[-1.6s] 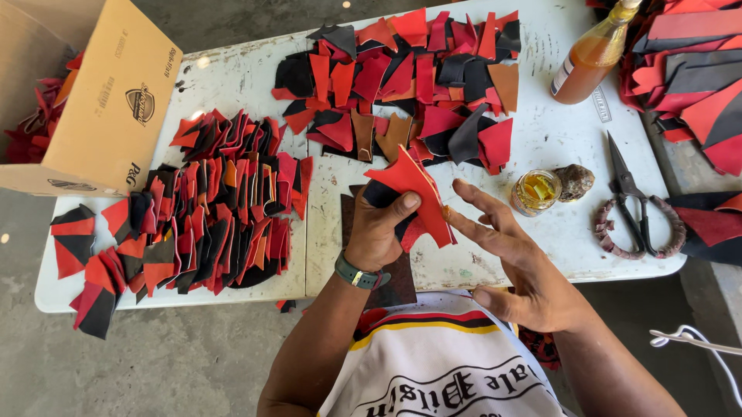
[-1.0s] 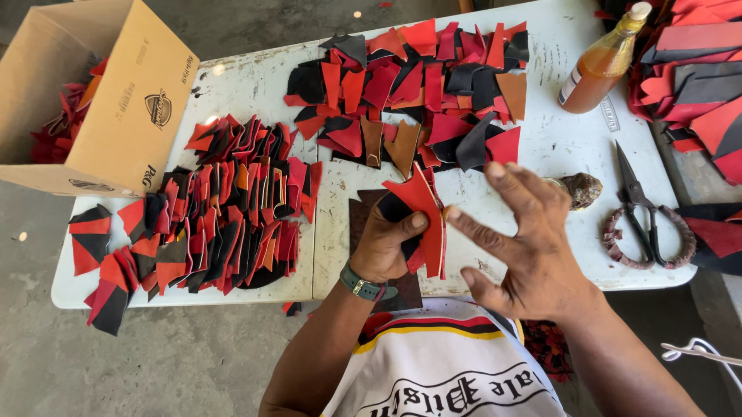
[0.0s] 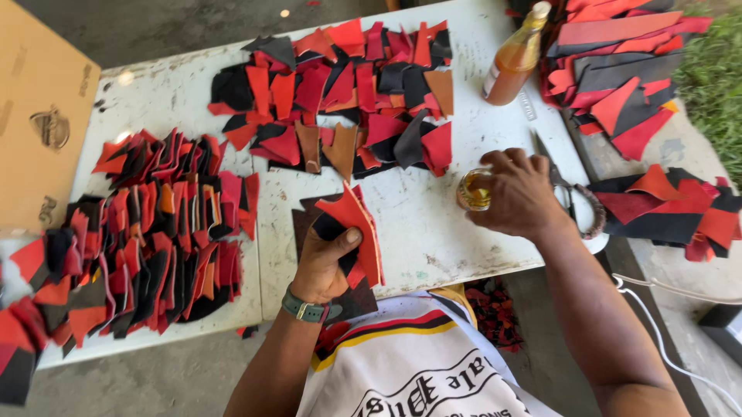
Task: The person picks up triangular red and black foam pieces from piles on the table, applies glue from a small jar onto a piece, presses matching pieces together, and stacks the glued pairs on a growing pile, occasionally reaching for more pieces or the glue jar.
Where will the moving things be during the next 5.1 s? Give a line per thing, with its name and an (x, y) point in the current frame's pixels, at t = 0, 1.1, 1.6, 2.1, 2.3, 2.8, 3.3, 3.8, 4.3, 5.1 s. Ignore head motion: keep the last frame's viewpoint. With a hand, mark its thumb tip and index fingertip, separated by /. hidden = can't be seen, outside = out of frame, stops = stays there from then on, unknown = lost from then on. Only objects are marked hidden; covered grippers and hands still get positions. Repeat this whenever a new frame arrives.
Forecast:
red and black foam pieces with a bright red flared panel: (351, 232) (381, 216) (376, 218) (369, 222) (365, 215) (362, 211) (363, 226) (363, 238) (363, 247) (335, 203)
left hand: (355, 233)/(353, 212) (383, 218)/(393, 199) (379, 218)/(384, 199) (372, 222)/(376, 203) (369, 218)/(375, 200) (362, 215)/(365, 195) (365, 227)/(372, 205) (366, 235)/(373, 211) (363, 244)/(374, 217) (333, 203)/(331, 194)
right hand: (470, 217)/(476, 190) (444, 295)/(423, 234) (427, 303)/(407, 265) (423, 301)/(401, 244) (424, 325)/(400, 273) (410, 317)/(398, 272) (406, 287)/(396, 239) (403, 276)/(395, 222) (399, 257)/(388, 199) (414, 268)/(393, 222)

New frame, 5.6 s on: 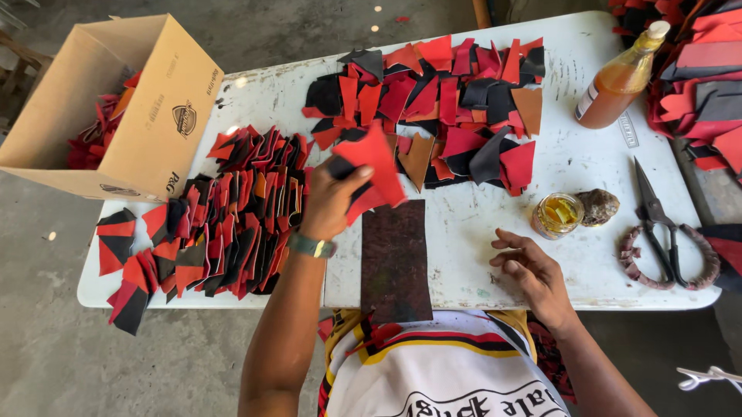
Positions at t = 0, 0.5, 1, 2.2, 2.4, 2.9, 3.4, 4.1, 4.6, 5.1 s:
red and black foam pieces with a bright red flared panel: (369, 171) (446, 146) (441, 148) (441, 158) stops
red and black foam pieces with a crimson pointed panel: hidden hidden hidden hidden hidden (177, 262) (388, 286) (457, 257) (447, 262) (448, 233)
left hand: (369, 171)/(366, 172) (451, 144)/(441, 127) (446, 142)/(424, 103) (224, 291)/(213, 287) (192, 283)/(179, 279) (186, 255)/(184, 255) (386, 275)/(388, 264) (442, 253)/(433, 239) (425, 245)/(418, 243) (408, 244)/(378, 216)
right hand: (508, 266)/(499, 237) (500, 272)/(497, 242) (475, 234)/(469, 213) (507, 268)/(510, 245) (507, 264)/(515, 241) (510, 262)/(516, 244) (427, 289)/(441, 209) (472, 253)/(513, 196) (465, 264)/(512, 212) (478, 230)/(502, 177)

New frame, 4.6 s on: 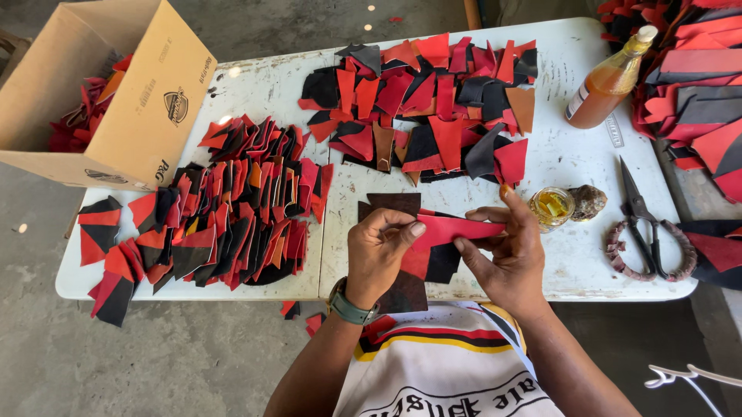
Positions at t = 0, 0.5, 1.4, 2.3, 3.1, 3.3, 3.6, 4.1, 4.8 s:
red and black foam pieces with a crimson pointed panel: (441, 241) (442, 214) (472, 237) (442, 214) (441, 209) (441, 210) (436, 213) (436, 214) (422, 217)
left hand: (420, 224)/(413, 223) (404, 222)/(375, 195) (469, 247)/(467, 233) (455, 219)/(457, 201) (465, 222)/(454, 196) (463, 223)/(452, 195) (448, 218)/(449, 215) (443, 217)/(445, 202) (430, 220)/(431, 209)
right hand: (458, 244)/(504, 191) (471, 210)/(495, 161) (547, 242)/(552, 206) (555, 259)/(564, 219) (490, 212)/(510, 186) (490, 213)/(510, 185) (507, 254)/(501, 215) (483, 254)/(487, 211) (548, 247)/(554, 213)

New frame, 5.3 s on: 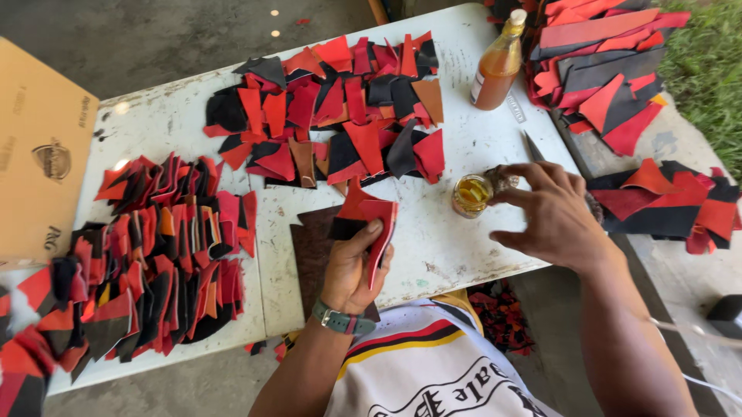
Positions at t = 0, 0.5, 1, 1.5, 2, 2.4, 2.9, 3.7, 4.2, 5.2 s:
red and black foam pieces with a crimson pointed panel: (366, 222) (373, 220) (366, 221) (366, 220) (358, 219) (357, 220) (350, 209) (346, 218) (356, 220) (365, 212)
left hand: (376, 224)/(376, 211) (383, 225)/(387, 220) (374, 223)/(379, 215) (375, 226)/(380, 216) (368, 224)/(368, 207) (369, 226)/(372, 213) (370, 227)/(351, 188) (360, 235)/(355, 200) (367, 236)/(362, 204) (375, 226)/(364, 181)
right hand: (495, 241)/(492, 205) (442, 287)/(421, 222) (423, 294)/(406, 238) (414, 282)/(403, 223) (404, 296)/(392, 242) (407, 293)/(394, 232) (395, 249)/(419, 182) (479, 214)/(481, 190) (477, 220)/(474, 199) (427, 299)/(410, 240)

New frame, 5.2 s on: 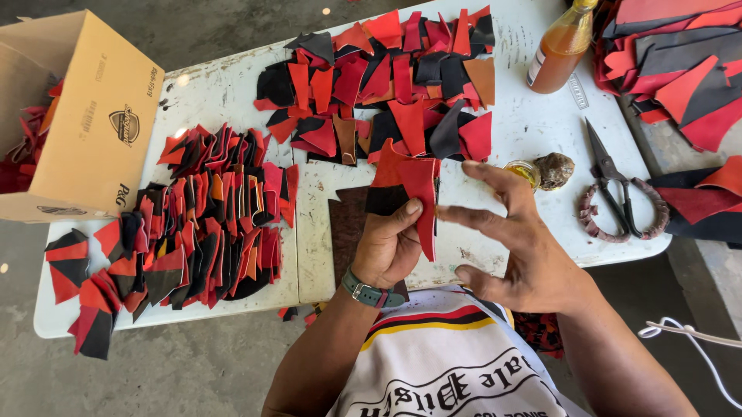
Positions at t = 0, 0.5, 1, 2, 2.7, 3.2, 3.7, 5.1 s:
red and black foam pieces with a crimson pointed panel: (406, 189) (398, 186) (388, 183) (376, 180) (390, 194) (394, 199) (378, 195) (402, 204)
left hand: (415, 203)/(407, 157) (407, 199)/(408, 165) (403, 199)/(398, 162) (388, 190)/(389, 159) (397, 209)/(403, 182) (405, 217)/(410, 187) (411, 207)/(395, 179) (402, 223)/(414, 210)
right hand: (464, 279)/(451, 217) (446, 290)/(435, 240) (440, 282)/(434, 223) (450, 301)/(440, 246) (436, 275)/(424, 216) (443, 257)/(446, 196) (439, 278)/(427, 203) (448, 264)/(437, 208)

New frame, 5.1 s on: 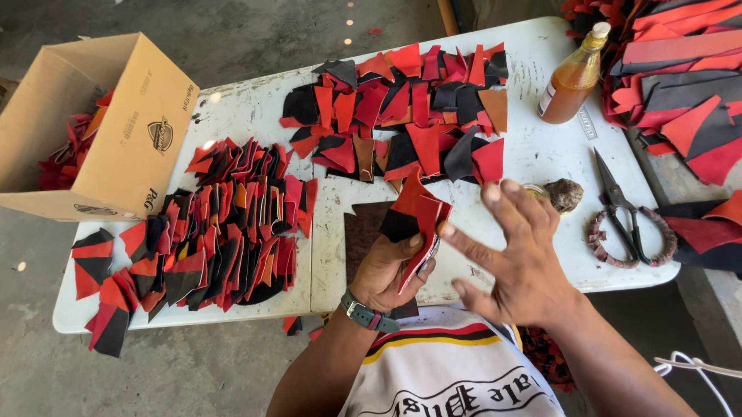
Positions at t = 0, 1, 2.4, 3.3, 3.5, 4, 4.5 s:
red and black foam pieces with a crimson pointed panel: (416, 220) (352, 182) (387, 141) (382, 150) stops
left hand: (415, 239)/(426, 227) (373, 189)/(355, 171) (394, 138)/(351, 118) (363, 237)/(356, 235) (330, 272)/(321, 274) (216, 260)/(194, 258) (217, 262)/(208, 260)
right hand: (458, 279)/(449, 225) (479, 287)/(466, 258) (481, 273)/(474, 244) (479, 260)/(476, 233) (461, 245)/(458, 223) (455, 243)/(452, 220) (450, 247)/(448, 223)

